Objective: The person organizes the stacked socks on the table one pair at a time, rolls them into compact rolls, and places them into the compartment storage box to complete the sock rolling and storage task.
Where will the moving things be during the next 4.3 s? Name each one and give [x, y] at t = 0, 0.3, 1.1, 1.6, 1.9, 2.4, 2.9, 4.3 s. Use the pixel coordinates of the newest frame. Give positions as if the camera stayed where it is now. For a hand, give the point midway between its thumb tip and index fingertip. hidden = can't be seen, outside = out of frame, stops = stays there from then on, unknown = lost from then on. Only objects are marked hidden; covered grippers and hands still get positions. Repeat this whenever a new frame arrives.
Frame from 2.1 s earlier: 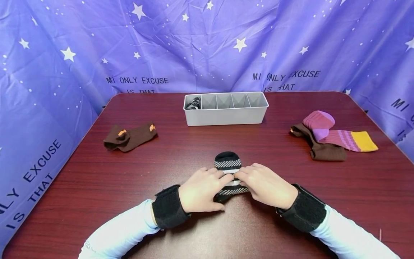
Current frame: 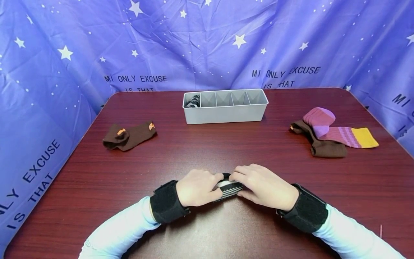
black and white striped sock: [230, 187] [231, 188] [231, 185] [227, 183] [221, 186] [215, 182] [220, 148] [202, 98]
left hand: [224, 188] [229, 184] [234, 186] [233, 181] [229, 177] [217, 145] [189, 100] [190, 102]
right hand: [240, 189] [240, 186] [240, 180] [237, 181] [234, 190] [233, 184] [234, 148] [211, 97]

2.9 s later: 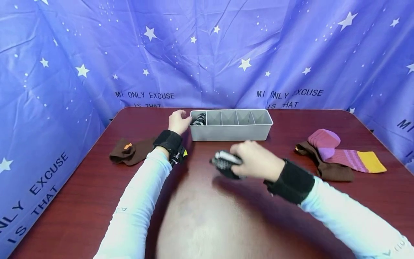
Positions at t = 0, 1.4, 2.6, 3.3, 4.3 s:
black and white striped sock: [226, 165] [208, 115] hidden [213, 118] [213, 118]
brown sock with orange label: [134, 153] [134, 153] [134, 153] [135, 149] [232, 202]
left hand: [195, 115] [196, 117] [196, 118] [167, 150] [251, 240]
right hand: [239, 165] [217, 114] [213, 116] [210, 158] [246, 194]

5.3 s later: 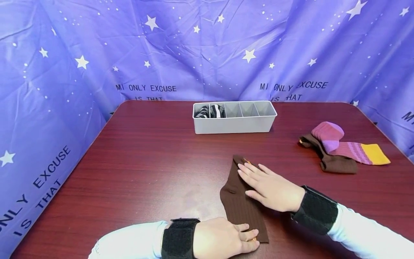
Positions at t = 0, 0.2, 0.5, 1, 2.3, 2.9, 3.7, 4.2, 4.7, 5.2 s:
brown sock with orange label: [241, 201] [241, 198] [241, 195] [240, 194] [240, 194] [240, 188] [237, 177] stops
left hand: [253, 251] [254, 252] [255, 253] [256, 253] [244, 243] [240, 229] [243, 208] [235, 215] [237, 208] [237, 207]
right hand: [248, 183] [251, 172] [251, 171] [244, 170] [269, 238] [267, 231] [253, 211] [254, 211] [255, 213] [254, 202]

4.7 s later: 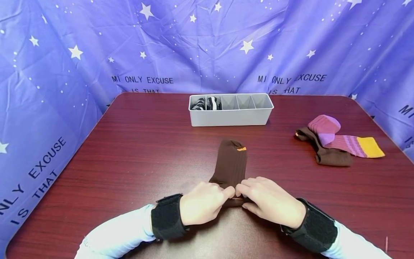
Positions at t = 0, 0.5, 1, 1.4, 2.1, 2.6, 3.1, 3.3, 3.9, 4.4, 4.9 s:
brown sock with orange label: [231, 171] [232, 170] [231, 170] [228, 174] [229, 173] [228, 177] [230, 178] [229, 179] [231, 182] [231, 186] [230, 190]
left hand: [230, 200] [231, 199] [226, 197] [226, 190] [225, 197] [230, 192] [234, 197] [232, 199] [232, 192] [230, 191] [225, 190]
right hand: [248, 205] [248, 195] [247, 199] [245, 199] [241, 198] [244, 196] [247, 189] [247, 188] [245, 191] [241, 191] [243, 197]

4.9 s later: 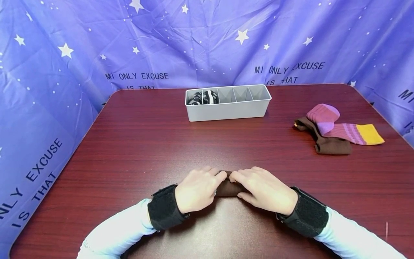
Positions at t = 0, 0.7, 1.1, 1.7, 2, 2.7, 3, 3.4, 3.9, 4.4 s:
brown sock with orange label: [228, 185] [230, 187] [230, 186] [229, 185] [230, 186] [221, 181] [217, 181] [216, 178] [226, 164] [228, 87]
left hand: [223, 185] [226, 187] [225, 186] [230, 180] [230, 185] [226, 183] [226, 184] [227, 182] [223, 152] [189, 94]
right hand: [242, 191] [240, 187] [237, 188] [240, 185] [241, 185] [232, 185] [229, 186] [223, 183] [229, 155] [237, 79]

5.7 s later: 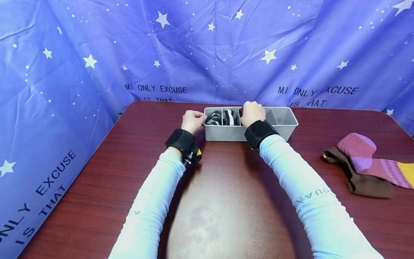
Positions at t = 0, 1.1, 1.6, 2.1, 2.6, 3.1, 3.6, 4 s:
brown sock with orange label: [241, 114] [246, 115] [249, 119] stops
pink sock with yellow cuff: [371, 165] [371, 165] [354, 164] [335, 163] [313, 163] [273, 167] [264, 205] [264, 205]
left hand: [212, 116] [213, 115] [221, 135] [250, 174] [263, 182] [270, 193] [260, 230] [268, 246]

